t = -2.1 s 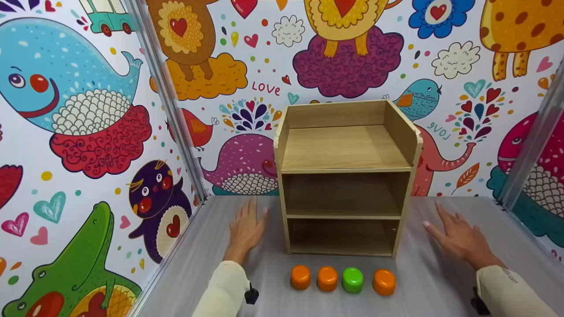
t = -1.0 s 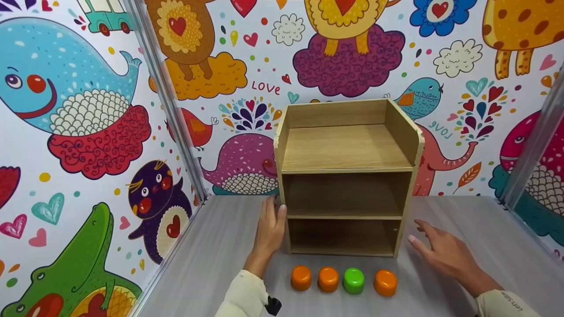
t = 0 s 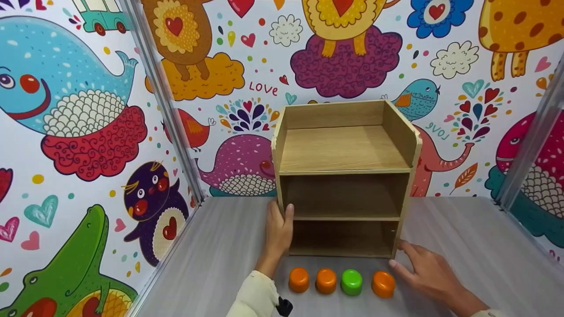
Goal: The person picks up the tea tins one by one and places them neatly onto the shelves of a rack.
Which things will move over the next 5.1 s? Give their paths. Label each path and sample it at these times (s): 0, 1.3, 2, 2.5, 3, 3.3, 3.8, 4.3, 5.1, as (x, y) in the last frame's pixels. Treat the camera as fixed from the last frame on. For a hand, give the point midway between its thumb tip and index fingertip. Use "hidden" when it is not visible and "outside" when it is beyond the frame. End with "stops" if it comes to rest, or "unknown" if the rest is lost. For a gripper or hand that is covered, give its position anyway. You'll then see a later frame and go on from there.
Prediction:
right hand: (391, 257) (381, 269) (382, 279) (378, 283) stops

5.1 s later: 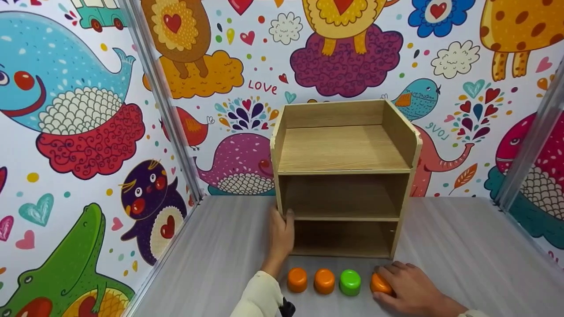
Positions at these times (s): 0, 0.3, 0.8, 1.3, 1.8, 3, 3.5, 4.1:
orange tea tin: (382, 284) (381, 284) (381, 284) (382, 284) (381, 285) (380, 284) (379, 282) (381, 272)

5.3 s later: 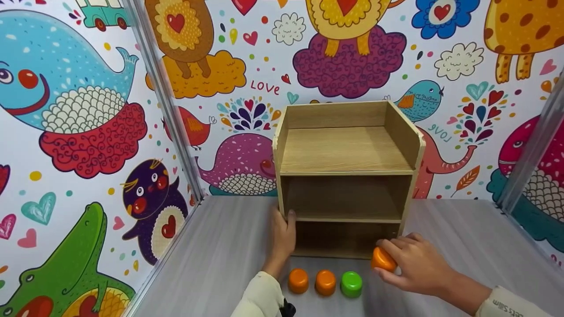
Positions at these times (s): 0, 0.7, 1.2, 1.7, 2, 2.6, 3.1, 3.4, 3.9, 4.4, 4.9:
orange tea tin: (384, 259) (385, 248) (389, 238) (388, 229) (386, 224) (385, 212) (386, 201) (387, 196) (385, 184) (380, 172) (378, 162)
right hand: (376, 263) (378, 252) (380, 242) (380, 234) (378, 229) (377, 217) (377, 206) (378, 200) (378, 187) (372, 175) (370, 166)

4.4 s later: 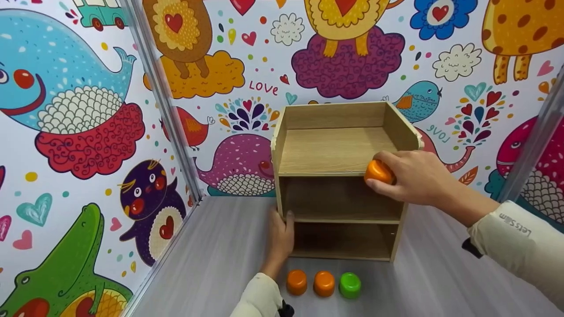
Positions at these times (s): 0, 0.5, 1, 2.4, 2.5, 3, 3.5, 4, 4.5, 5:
orange tea tin: (379, 173) (377, 163) (376, 156) (377, 153) (377, 153) (373, 154) stops
right hand: (371, 176) (368, 166) stops

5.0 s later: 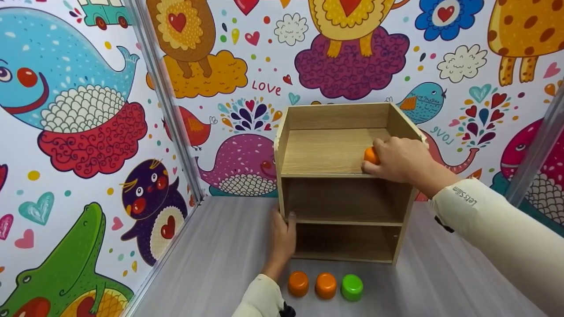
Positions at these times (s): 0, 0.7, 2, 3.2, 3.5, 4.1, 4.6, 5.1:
right hand: (372, 163) (374, 152) (393, 165) (391, 196) (388, 206) (382, 226) (371, 244) (362, 260)

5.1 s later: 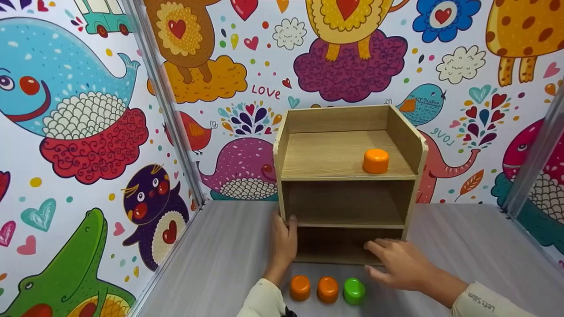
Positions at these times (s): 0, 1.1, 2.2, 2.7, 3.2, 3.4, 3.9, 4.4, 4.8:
right hand: (364, 263) (354, 284) (345, 291) (344, 293) (345, 295) (345, 296) (345, 296) (346, 293) (346, 290)

